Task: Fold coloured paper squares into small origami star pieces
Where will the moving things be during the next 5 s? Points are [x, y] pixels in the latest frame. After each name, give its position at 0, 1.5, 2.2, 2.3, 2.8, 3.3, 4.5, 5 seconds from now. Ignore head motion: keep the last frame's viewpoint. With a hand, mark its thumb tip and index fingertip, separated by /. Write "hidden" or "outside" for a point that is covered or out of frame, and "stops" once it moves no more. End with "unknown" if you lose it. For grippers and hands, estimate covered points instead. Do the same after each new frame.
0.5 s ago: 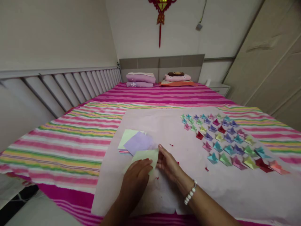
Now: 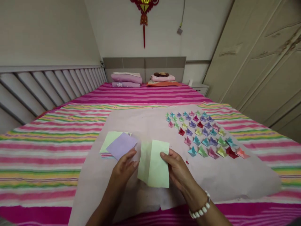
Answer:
light green paper square: [155, 163] [147, 154] [145, 157] [144, 158] [150, 177] [151, 183] [148, 162] [149, 163]
left hand: [137, 161]/[136, 154] [150, 151]/[149, 142] [146, 154]/[144, 146] [145, 154]/[144, 148] [155, 170]/[158, 160] [147, 170]/[151, 166] [143, 157]/[143, 159] [143, 160]/[144, 160]
right hand: [161, 152]/[157, 149] [162, 170]/[156, 160] [166, 160]/[163, 148] [165, 158]/[163, 149] [154, 158]/[158, 160] [162, 164]/[159, 162] [156, 177]/[151, 167] [157, 173]/[158, 153]

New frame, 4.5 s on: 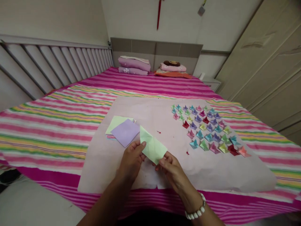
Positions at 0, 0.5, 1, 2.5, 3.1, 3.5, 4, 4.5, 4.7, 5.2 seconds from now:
light green paper square: [152, 146] [152, 147] [154, 147] [156, 154] [158, 158] [159, 159] [157, 156] [156, 152] [154, 153] [155, 157]
left hand: [148, 141]/[147, 143] [148, 144]/[148, 144] [151, 150]/[153, 150] [152, 151]/[154, 149] [153, 153]/[154, 151] [153, 154]/[155, 152] [151, 153]/[153, 149] [155, 152]/[154, 144] [155, 154]/[150, 141] [149, 152]/[152, 147]
right hand: [159, 160]/[154, 151] [160, 156]/[162, 140] [161, 155]/[161, 146] [157, 152]/[155, 151] [159, 150]/[157, 152] [160, 148]/[158, 153] [159, 155]/[157, 150] [157, 152]/[155, 152] [157, 153]/[153, 153] [161, 153]/[156, 148]

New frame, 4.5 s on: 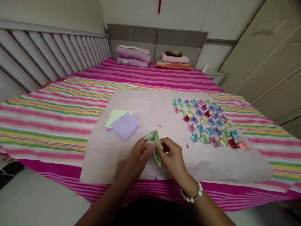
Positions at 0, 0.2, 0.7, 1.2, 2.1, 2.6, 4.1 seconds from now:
light green paper square: [156, 145] [154, 146] [155, 150] [156, 148] [156, 140] [161, 140] [157, 144]
left hand: [155, 145]/[154, 137] [155, 147]/[150, 135] [149, 145]/[152, 141] [149, 143]/[154, 140] [154, 142]/[149, 127] [156, 149]/[158, 147] [158, 150]/[156, 139]
right hand: [157, 146]/[155, 146] [157, 147]/[153, 147] [161, 146]/[156, 141] [160, 145]/[157, 142] [157, 146]/[159, 149] [160, 145]/[160, 144] [160, 144]/[162, 145]

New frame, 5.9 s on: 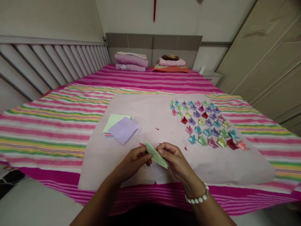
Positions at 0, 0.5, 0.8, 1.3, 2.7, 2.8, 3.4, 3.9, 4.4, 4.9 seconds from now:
light green paper square: [156, 156] [158, 155] [159, 152] [159, 148] [156, 151] [156, 150] [157, 146] [156, 147] [156, 142] [154, 143]
left hand: [152, 154]/[154, 157] [153, 156]/[153, 159] [155, 150]/[155, 146] [155, 146]/[146, 134] [154, 148]/[157, 143] [154, 152]/[156, 143] [153, 144]/[153, 146] [155, 150]/[154, 143] [153, 147]/[155, 144] [156, 149]/[157, 147]
right hand: [157, 149]/[158, 153] [159, 149]/[157, 152] [158, 150]/[159, 150] [163, 142]/[162, 143] [158, 147]/[157, 144] [160, 146]/[158, 143] [153, 151]/[153, 149] [153, 149]/[153, 152] [154, 148]/[154, 150] [158, 147]/[155, 152]

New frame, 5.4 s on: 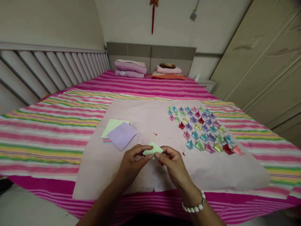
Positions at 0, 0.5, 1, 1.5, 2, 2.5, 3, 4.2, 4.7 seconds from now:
light green paper square: [153, 149] [155, 154] [154, 156] [150, 150] [153, 159] [152, 158] [156, 153] [153, 154] [152, 156]
left hand: [152, 156]/[153, 149] [154, 157]/[156, 156] [151, 151]/[150, 156] [152, 152]/[152, 149] [150, 156]/[151, 149] [150, 153]/[148, 153] [154, 155]/[151, 147] [152, 155]/[153, 157] [154, 155]/[148, 141]
right hand: [155, 154]/[156, 154] [155, 156]/[156, 146] [159, 151]/[154, 152] [158, 150]/[154, 154] [154, 153]/[155, 158] [154, 155]/[152, 154] [157, 155]/[154, 154] [153, 160]/[153, 164] [151, 162]/[152, 168]

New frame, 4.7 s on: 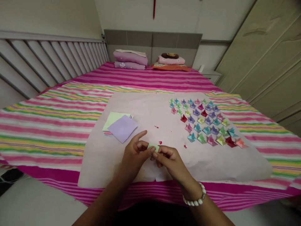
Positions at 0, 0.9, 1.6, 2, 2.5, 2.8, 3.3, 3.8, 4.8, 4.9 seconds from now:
left hand: [155, 147]/[149, 133] [153, 148]/[150, 145] [156, 152]/[155, 149] [154, 150]/[154, 148] [156, 152]/[155, 148] [155, 152]/[157, 146] [152, 150]/[153, 147] [152, 149]/[152, 144] [155, 150]/[157, 153] [155, 149]/[154, 153]
right hand: [152, 154]/[153, 160] [155, 149]/[154, 157] [157, 151]/[157, 148] [159, 151]/[160, 149] [158, 151]/[160, 148] [157, 151]/[157, 146] [157, 149]/[150, 147] [160, 148]/[153, 147] [158, 149]/[155, 150] [157, 149]/[157, 150]

